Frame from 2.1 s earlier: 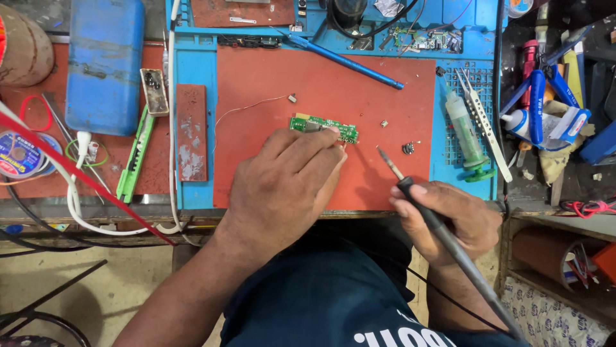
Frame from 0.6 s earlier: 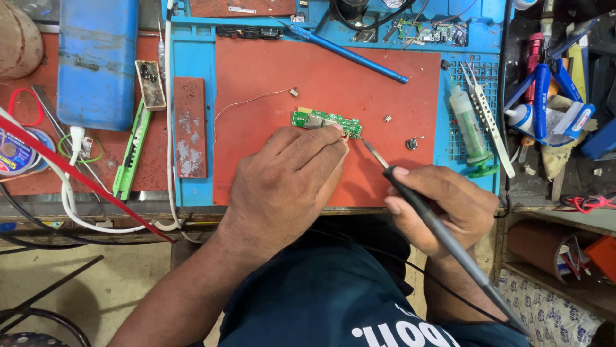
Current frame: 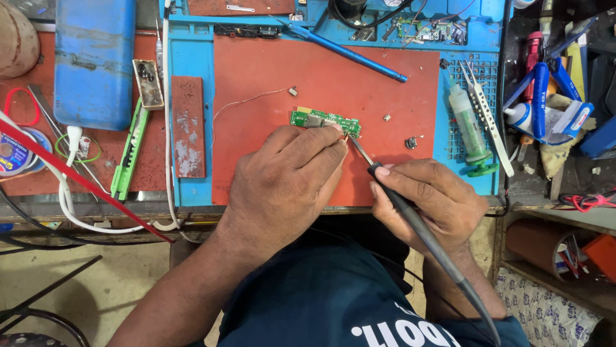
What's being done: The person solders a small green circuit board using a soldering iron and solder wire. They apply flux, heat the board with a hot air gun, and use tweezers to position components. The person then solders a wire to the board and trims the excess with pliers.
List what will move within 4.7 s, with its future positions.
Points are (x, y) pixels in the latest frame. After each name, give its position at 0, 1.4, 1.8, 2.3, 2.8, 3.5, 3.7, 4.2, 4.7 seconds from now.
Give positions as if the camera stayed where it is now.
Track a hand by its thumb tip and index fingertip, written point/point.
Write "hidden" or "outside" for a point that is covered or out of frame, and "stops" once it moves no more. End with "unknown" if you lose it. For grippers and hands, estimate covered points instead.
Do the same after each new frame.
right hand: (375, 184)/(384, 168) (374, 182)/(382, 167) (383, 187)/(395, 176) (377, 182)/(390, 168) (373, 181)/(382, 164) (375, 182)/(385, 164) (375, 182)/(382, 166) (374, 179)/(383, 166) (378, 182)/(388, 167)

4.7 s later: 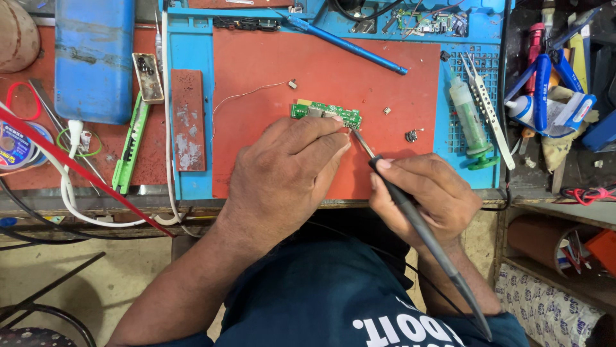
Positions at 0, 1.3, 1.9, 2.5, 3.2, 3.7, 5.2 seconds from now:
soldering iron: (405, 204) (401, 206) (402, 207) (402, 206) (436, 208) (413, 208) (426, 193)
right hand: (377, 177)/(387, 162) (374, 177)/(380, 161) (374, 178)/(377, 163) (375, 177)/(378, 162) (401, 178)/(414, 165) (381, 177)/(393, 162) (386, 165)/(396, 150)

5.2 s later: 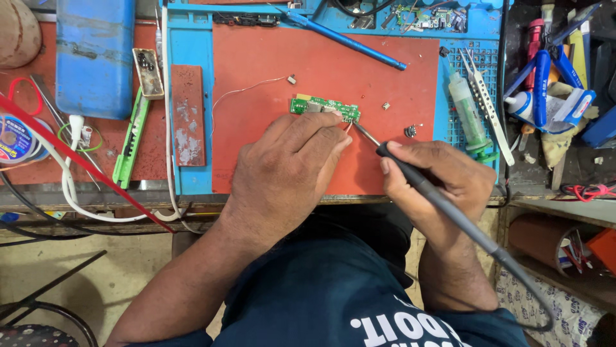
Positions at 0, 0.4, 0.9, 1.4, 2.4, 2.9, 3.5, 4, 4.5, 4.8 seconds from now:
soldering iron: (426, 188) (425, 190) (430, 204) (413, 202) (394, 209) (400, 205) (445, 207) (421, 206) (415, 199) (417, 198)
right hand: (386, 160)/(396, 146) (387, 166)/(396, 150) (393, 173)/(403, 161) (379, 170)/(386, 158) (367, 178)/(367, 162) (371, 177)/(373, 160) (406, 175)/(417, 165) (388, 173)/(399, 160) (382, 166)/(393, 153) (383, 165)/(395, 151)

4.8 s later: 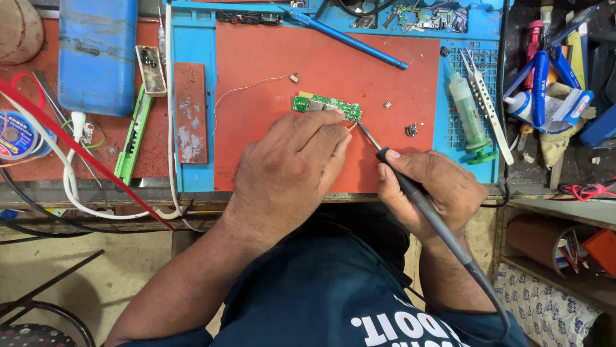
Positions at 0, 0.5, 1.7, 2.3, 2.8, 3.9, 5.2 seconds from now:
soldering iron: (417, 197) (416, 196) (429, 188) (247, 343) hidden hidden hidden
small green circuit board: (327, 105) (327, 105) (320, 87) (320, 87) (320, 87) (320, 87) (336, 190)
teal spool of copper desoldering braid: (351, 126) (350, 126) (251, 56) (199, 83) stops
tiny silver connector: (388, 105) (388, 105) (388, 105) (388, 105) (388, 105) (388, 105) (395, 205)
left hand: (346, 143)/(343, 126) (344, 141)/(341, 124) (279, 60)/(257, 44) outside outside unknown
right hand: (383, 163)/(395, 150) (381, 163)/(393, 149) (402, 168)/(424, 160) (307, 261)/(331, 214) (388, 190)/(395, 182) (372, 227)/(377, 218) (396, 194)/(417, 175)

